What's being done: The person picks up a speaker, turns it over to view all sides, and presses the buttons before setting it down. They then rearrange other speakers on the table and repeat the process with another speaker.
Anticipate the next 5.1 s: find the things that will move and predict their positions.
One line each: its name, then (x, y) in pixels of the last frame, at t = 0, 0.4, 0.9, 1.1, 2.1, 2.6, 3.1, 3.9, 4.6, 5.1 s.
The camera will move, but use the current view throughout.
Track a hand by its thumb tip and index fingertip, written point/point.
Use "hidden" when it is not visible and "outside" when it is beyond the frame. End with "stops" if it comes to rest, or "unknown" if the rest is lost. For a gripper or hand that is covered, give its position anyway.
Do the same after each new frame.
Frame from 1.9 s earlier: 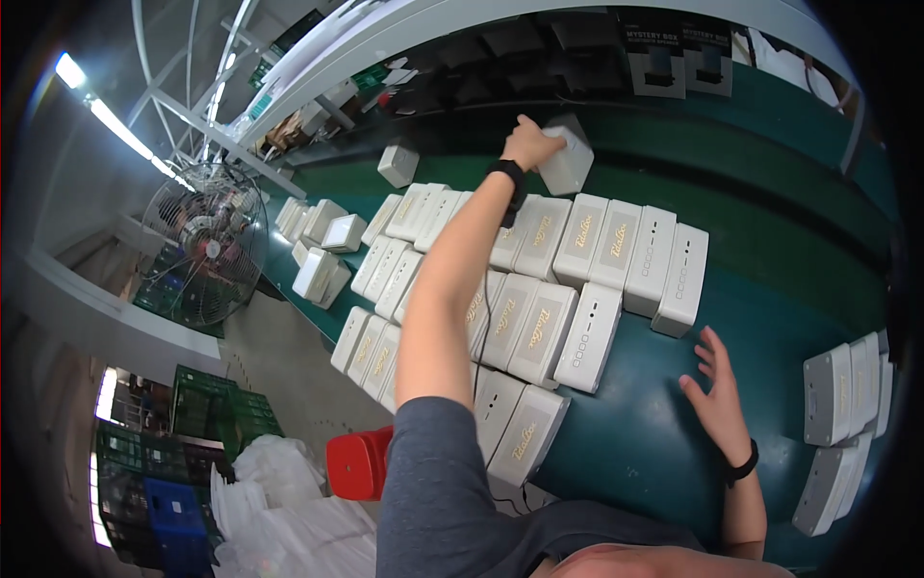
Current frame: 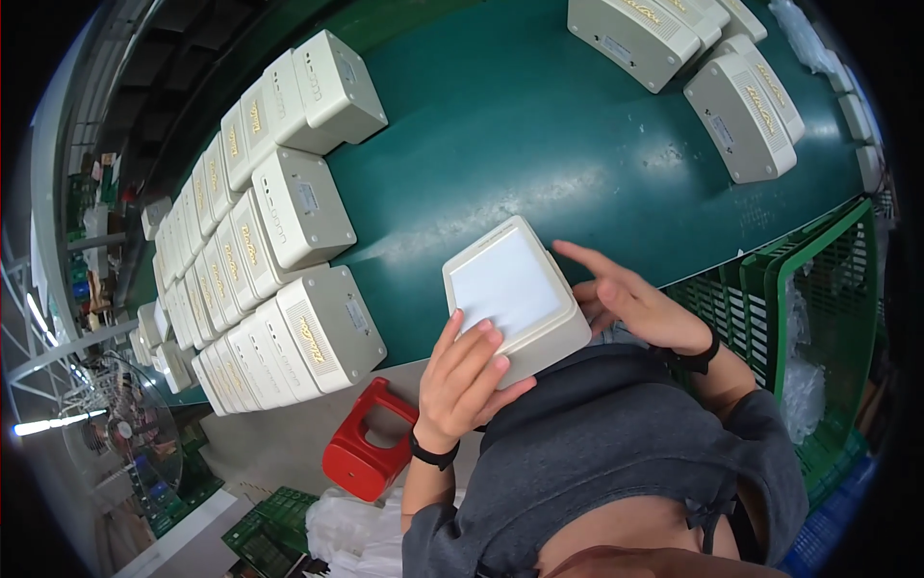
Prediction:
cream speaker with gold logo: (515, 299) (485, 272) (444, 322) (437, 334) (494, 301) (382, 334) (469, 284) (498, 243) (463, 246) (455, 253)
left hand: (532, 384)/(502, 348) (490, 393)/(398, 329) (429, 317)/(435, 260) (423, 317)/(411, 268) (433, 437)/(349, 306) (331, 431)/(314, 301) (363, 333)/(372, 255) (425, 327)/(389, 251) (390, 294)/(436, 241) (376, 312)/(389, 262)
right hand: (584, 301)/(562, 252) (541, 350)/(541, 216) (528, 415)/(494, 278) (537, 430)/(499, 282) (587, 219)/(516, 233) (590, 292)/(538, 213) (524, 359)/(522, 244) (551, 341)/(563, 204) (543, 321)/(550, 214) (550, 369)/(542, 218)

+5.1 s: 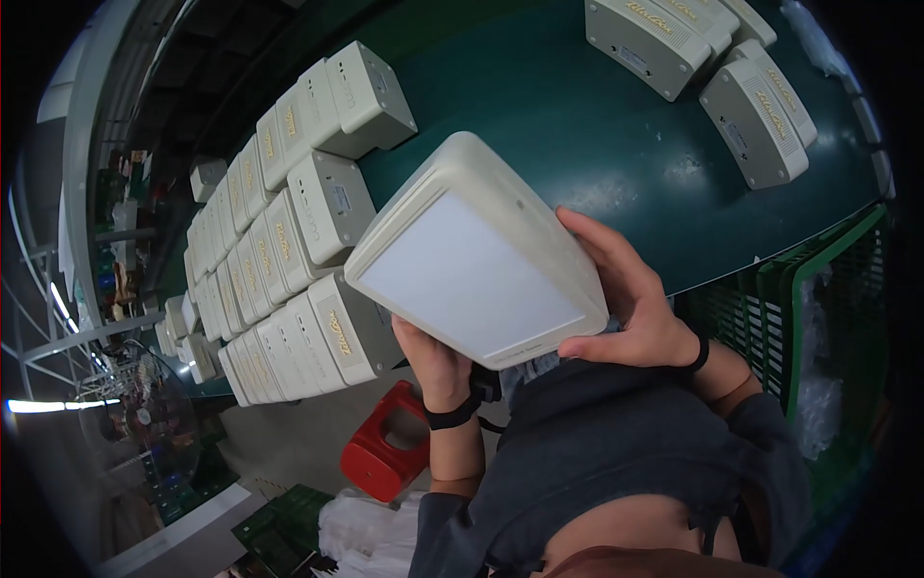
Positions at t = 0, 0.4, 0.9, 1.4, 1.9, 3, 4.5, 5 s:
cream speaker with gold logo: (476, 253) (466, 299) (525, 331) (577, 223) (439, 245) (798, 157) hidden hidden
left hand: (401, 308)/(415, 262) (389, 301)/(421, 244) (489, 356)/(447, 322) (431, 384)/(413, 240) (378, 295)/(432, 230) (456, 251)/(507, 231) unknown
right hand: (564, 364)/(558, 220) (541, 364)/(538, 260) (550, 319)/(530, 240) (639, 282)/(607, 194) (460, 282)/(456, 172) (848, 158)/(808, 125) (767, 129)/(773, 74) (748, 153)/(748, 64)

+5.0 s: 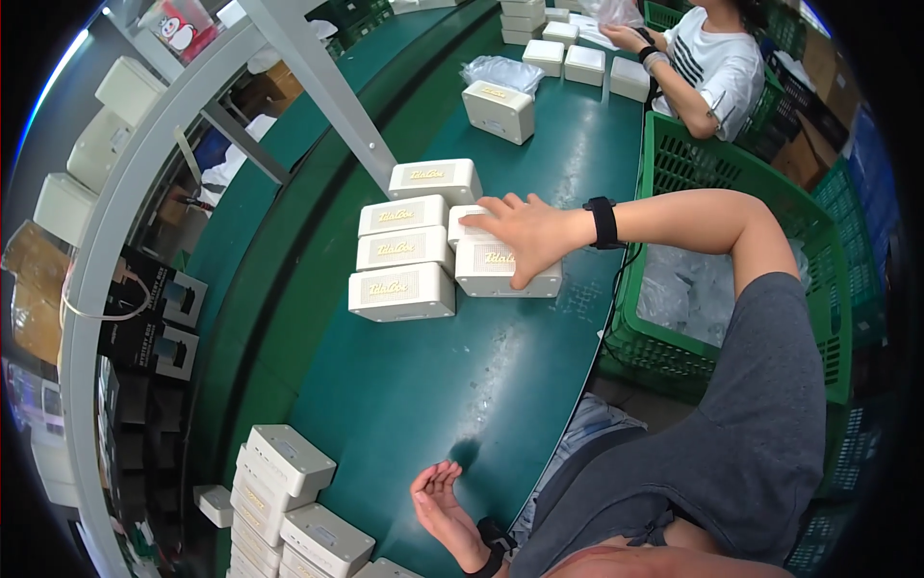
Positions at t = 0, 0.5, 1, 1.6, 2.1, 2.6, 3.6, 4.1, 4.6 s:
cream speaker with gold logo: (507, 267) (571, 155) (565, 104) (551, 104) stops
cream speaker with gold logo: (479, 225) (573, 120) (571, 80) (566, 83) (566, 83) (566, 83) (566, 83) (566, 83) hidden
cream speaker with gold logo: (435, 181) (435, 181) (435, 181) (435, 181) (420, 169) (429, 169) (479, 108) stops
cream speaker with gold logo: (403, 217) (403, 217) (403, 217) (403, 217) (434, 211) (437, 208) (464, 141) stops
cream speaker with gold logo: (403, 249) (403, 249) (403, 249) (403, 249) (403, 249) (403, 249) (414, 246) (552, 158) hidden
cream speaker with gold logo: (401, 292) (401, 292) (401, 292) (401, 292) (401, 292) (401, 292) (407, 285) (540, 188) hidden
left hand: (412, 494)/(431, 470) (404, 502)/(420, 478) (409, 512)/(425, 488) (415, 492)/(431, 468) (398, 504)/(415, 480) (402, 505)/(417, 482) unknown
right hand: (522, 284)/(469, 220) (575, 161)/(552, 105) (561, 99)/(552, 62) (385, 238)/(406, 202) (421, 213)/(430, 183) (455, 220)/(437, 182) (410, 301)/(372, 248) (536, 190)/(515, 137) (430, 168)/(395, 135)

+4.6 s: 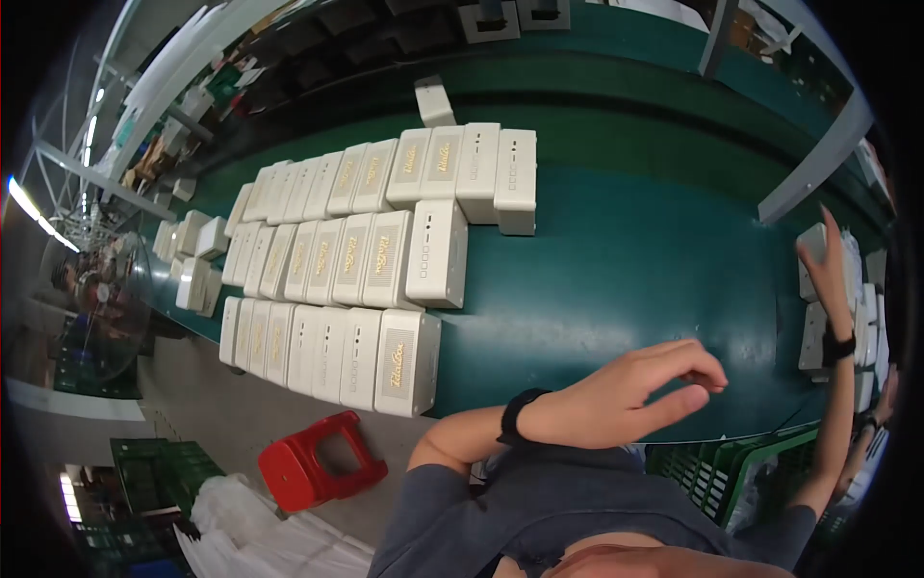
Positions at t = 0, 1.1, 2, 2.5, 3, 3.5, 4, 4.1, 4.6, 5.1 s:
cream speaker with gold logo: (435, 103) (482, 64) (607, 83) (585, 92) (556, 116) (545, 140) (621, 150) (639, 144) (643, 127) (594, 144)
left hand: (700, 395)/(717, 374) (253, 345)/(259, 364) (543, 151)/(497, 99) (495, 138)/(487, 111) (437, 155)/(501, 107) (454, 130)/(511, 127) (540, 226)/(467, 112) (568, 247)/(495, 117) (599, 231)/(551, 118) (497, 149)/(499, 96)
right hand: (807, 247)/(823, 208) (499, 50)/(504, 57) (709, 161)/(656, 142) (689, 174)/(644, 144) (583, 248)/(610, 144) (577, 278)/(575, 205) (620, 239)/(660, 134) (639, 226)/(671, 134) (629, 235)/(682, 122) (622, 238)/(644, 132)

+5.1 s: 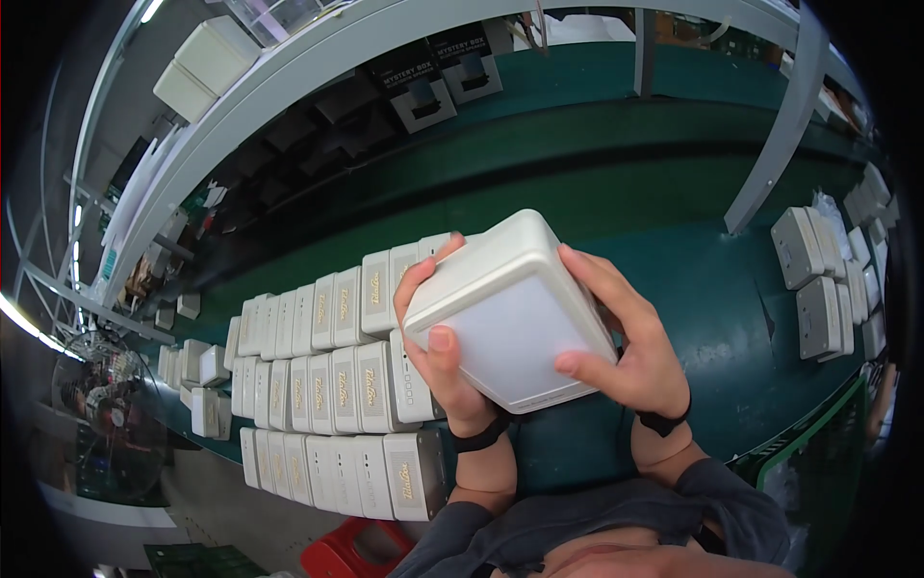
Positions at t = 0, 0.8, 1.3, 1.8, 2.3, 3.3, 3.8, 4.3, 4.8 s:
cream speaker with gold logo: (510, 312) (493, 374) (548, 253) (673, 217) (720, 281) (783, 270) stops
cream speaker with gold logo: (476, 265) (476, 265) (476, 265) (476, 265) (476, 265) (476, 265) (519, 274) (583, 214) (540, 232)
left hand: (421, 338)/(416, 252) (467, 449)/(420, 310) (376, 417)/(344, 301) (341, 394)/(340, 345) (288, 431)/(291, 401) (304, 460)/(321, 442) (303, 455)/(318, 442) (379, 408)/(384, 351) (479, 325)/(404, 250)
right hand: (560, 376)/(564, 259) (556, 353)/(530, 267) (617, 272)/(595, 225) (747, 279)/(720, 236) (741, 296)/(743, 288) (523, 340)/(538, 282) (540, 294)/(546, 248) (661, 224)/(609, 200) (639, 247)/(600, 216)

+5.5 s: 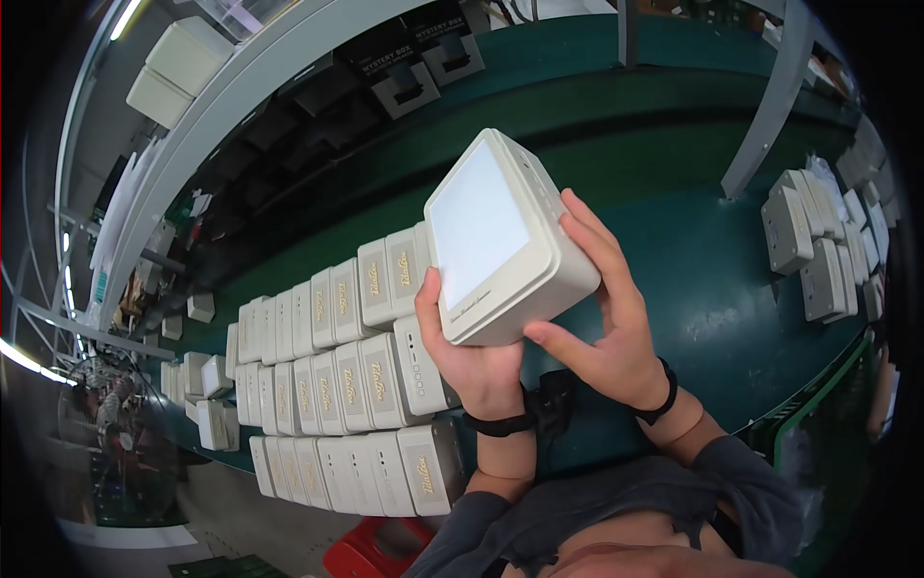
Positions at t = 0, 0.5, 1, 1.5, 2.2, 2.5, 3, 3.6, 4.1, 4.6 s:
cream speaker with gold logo: (508, 238) (484, 253) (527, 272) (534, 303) (538, 311) (528, 338) (521, 356) (509, 300) (598, 206) (575, 325)
left hand: (423, 277)/(455, 233) (396, 327)/(428, 245) (516, 369)/(368, 260) (418, 415)/(409, 241) (502, 407)/(437, 277) (458, 413)/(418, 269) (444, 443)/(446, 281) (438, 322)/(423, 243) (371, 341)/(364, 243) (484, 305)/(479, 233)
right hand: (532, 332)/(567, 220) (588, 403)/(556, 293) (644, 271)/(571, 211) (620, 364)/(593, 226) (594, 216)/(531, 233) (543, 245)/(495, 276) (532, 259)/(492, 292) (556, 339)/(565, 212) (674, 220)/(648, 181) (594, 349)/(574, 267)

